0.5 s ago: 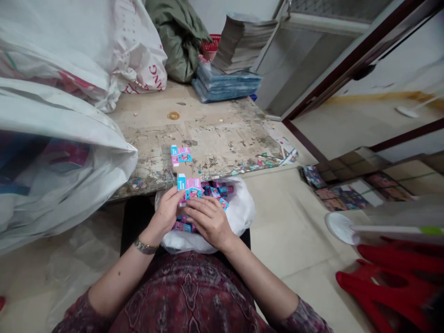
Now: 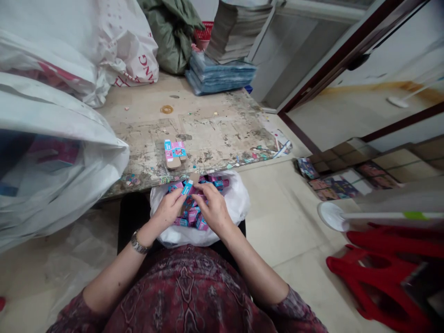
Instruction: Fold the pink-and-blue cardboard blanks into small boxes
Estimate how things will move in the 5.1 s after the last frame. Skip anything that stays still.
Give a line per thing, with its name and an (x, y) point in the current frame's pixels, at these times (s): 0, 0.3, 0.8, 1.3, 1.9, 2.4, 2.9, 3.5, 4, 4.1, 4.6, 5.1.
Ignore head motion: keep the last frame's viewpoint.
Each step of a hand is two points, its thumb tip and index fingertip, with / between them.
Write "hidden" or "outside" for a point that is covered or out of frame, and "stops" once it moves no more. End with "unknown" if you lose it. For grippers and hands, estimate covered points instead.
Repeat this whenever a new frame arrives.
pink-and-blue cardboard box blank: (189, 190) (189, 190) (191, 197) (195, 195) (193, 202) (197, 199) (197, 200) (196, 201) (193, 204) (193, 204) (192, 207) (193, 208)
left hand: (187, 195)/(191, 198) (187, 194)/(191, 197) (186, 196)/(191, 192) (192, 201)/(194, 188) (190, 197)/(191, 199) (193, 198)/(194, 201) (193, 200)/(194, 201) (194, 201)/(194, 199) unknown
right hand: (193, 194)/(191, 187) (194, 193)/(192, 193) (195, 198)/(195, 200) (196, 197)/(198, 201) (200, 194)/(202, 192) (197, 199)/(204, 205) (200, 197)/(207, 208) (200, 198)/(201, 195) (198, 201)/(197, 190) (198, 201)/(196, 190) (196, 206)/(191, 191) (197, 205)/(193, 193)

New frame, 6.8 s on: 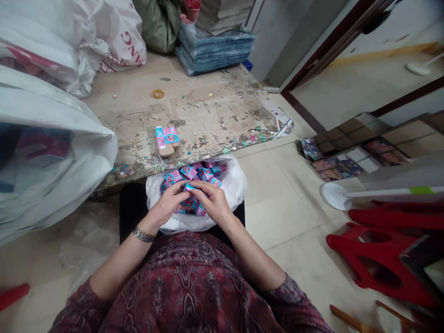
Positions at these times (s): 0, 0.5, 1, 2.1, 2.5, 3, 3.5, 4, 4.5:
pink-and-blue cardboard box blank: (189, 191) (191, 191) (191, 191) (200, 185) (192, 189) (187, 187) (188, 191) (188, 195) (190, 196)
left hand: (192, 192)/(194, 183) (195, 193)/(197, 184) (192, 192)/(195, 183) (193, 193)/(190, 179) (182, 182)/(180, 173) (185, 182)/(187, 178) (182, 179)/(190, 179) (186, 187)/(191, 182) (187, 198)/(190, 179)
right hand: (192, 189)/(185, 185) (197, 187)/(191, 182) (194, 193)/(186, 184) (207, 181)/(207, 168) (198, 188)/(199, 184) (194, 189)/(194, 181) (193, 187)/(194, 179) (194, 189)/(190, 190) (193, 193)/(191, 184)

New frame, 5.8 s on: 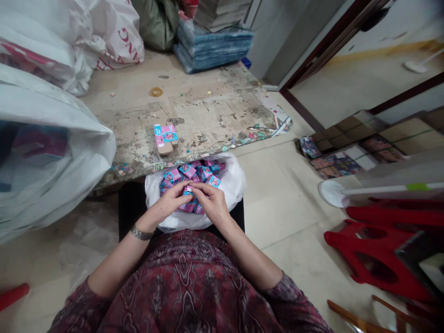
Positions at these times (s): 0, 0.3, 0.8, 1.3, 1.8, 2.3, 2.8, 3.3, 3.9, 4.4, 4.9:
left hand: (192, 197)/(195, 182) (191, 196)/(194, 181) (186, 186)/(191, 180) (184, 186)/(190, 184) (183, 184)/(182, 179) (183, 190)/(183, 187) (178, 191)/(179, 188) (175, 190)/(177, 188) (176, 190)/(178, 188) (176, 190)/(178, 188) (165, 176)/(172, 173)
right hand: (192, 189)/(187, 185) (191, 192)/(184, 187) (189, 195)/(182, 188) (189, 195)/(184, 189) (203, 180)/(202, 170) (193, 188)/(185, 183) (168, 160)/(162, 136) (163, 155)/(161, 142) (157, 163)/(158, 138) (154, 150)/(158, 149) (169, 141)/(162, 140)

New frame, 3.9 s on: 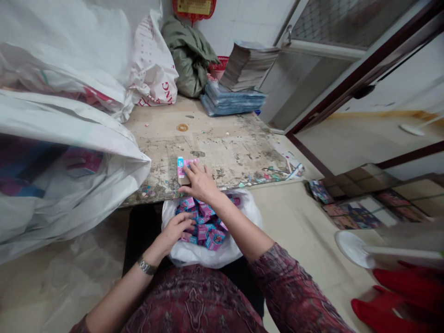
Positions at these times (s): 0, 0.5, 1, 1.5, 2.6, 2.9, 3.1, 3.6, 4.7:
pink-and-blue cardboard box blank: (187, 168) (187, 167) (190, 166) (193, 195) (198, 204) (200, 207) (199, 211) (202, 207) (206, 214)
left hand: (195, 220)/(194, 217) (194, 220)/(194, 217) (190, 206)/(193, 202) (193, 199)/(193, 199) (197, 209)/(196, 217) (196, 209)/(197, 211) (193, 208)/(196, 204) (200, 215)/(200, 201) (204, 213)/(205, 214)
right hand: (179, 189)/(183, 167) (181, 178)/(182, 177) (197, 174)/(190, 170) (193, 222)/(186, 214) (202, 206)/(202, 207) (202, 209)/(203, 211) (202, 211)/(204, 211) (204, 210)/(206, 211) (205, 215)/(210, 220)

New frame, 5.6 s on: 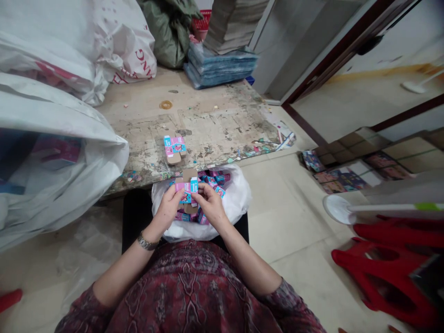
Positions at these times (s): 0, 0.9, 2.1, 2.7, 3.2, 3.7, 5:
pink-and-blue cardboard box blank: (187, 191) (190, 198) (191, 198) (196, 200) (190, 202) (194, 198) (194, 198)
left hand: (186, 188)/(188, 187) (183, 185)/(197, 186) (190, 194)/(193, 188) (196, 200)/(193, 187) (189, 197)/(191, 189) (197, 200)/(197, 189) (195, 199)/(195, 188)
right hand: (191, 193)/(192, 189) (193, 198)/(191, 191) (198, 193)/(193, 191) (199, 203)/(194, 192) (195, 200)/(186, 196) (198, 196)/(192, 190) (199, 196)/(191, 188)

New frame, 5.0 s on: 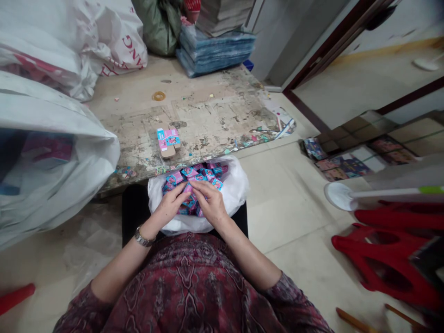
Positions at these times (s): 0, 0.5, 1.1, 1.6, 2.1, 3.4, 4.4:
left hand: (190, 193)/(191, 181) (191, 194)/(189, 181) (182, 187)/(179, 176) (189, 190)/(187, 183) (181, 180)/(191, 177) (185, 194)/(188, 184) (191, 199)/(193, 186)
right hand: (193, 189)/(186, 182) (193, 189)/(189, 178) (198, 187)/(201, 182) (194, 190)/(194, 185) (193, 189)/(195, 180) (191, 196)/(185, 192) (192, 193)/(187, 190)

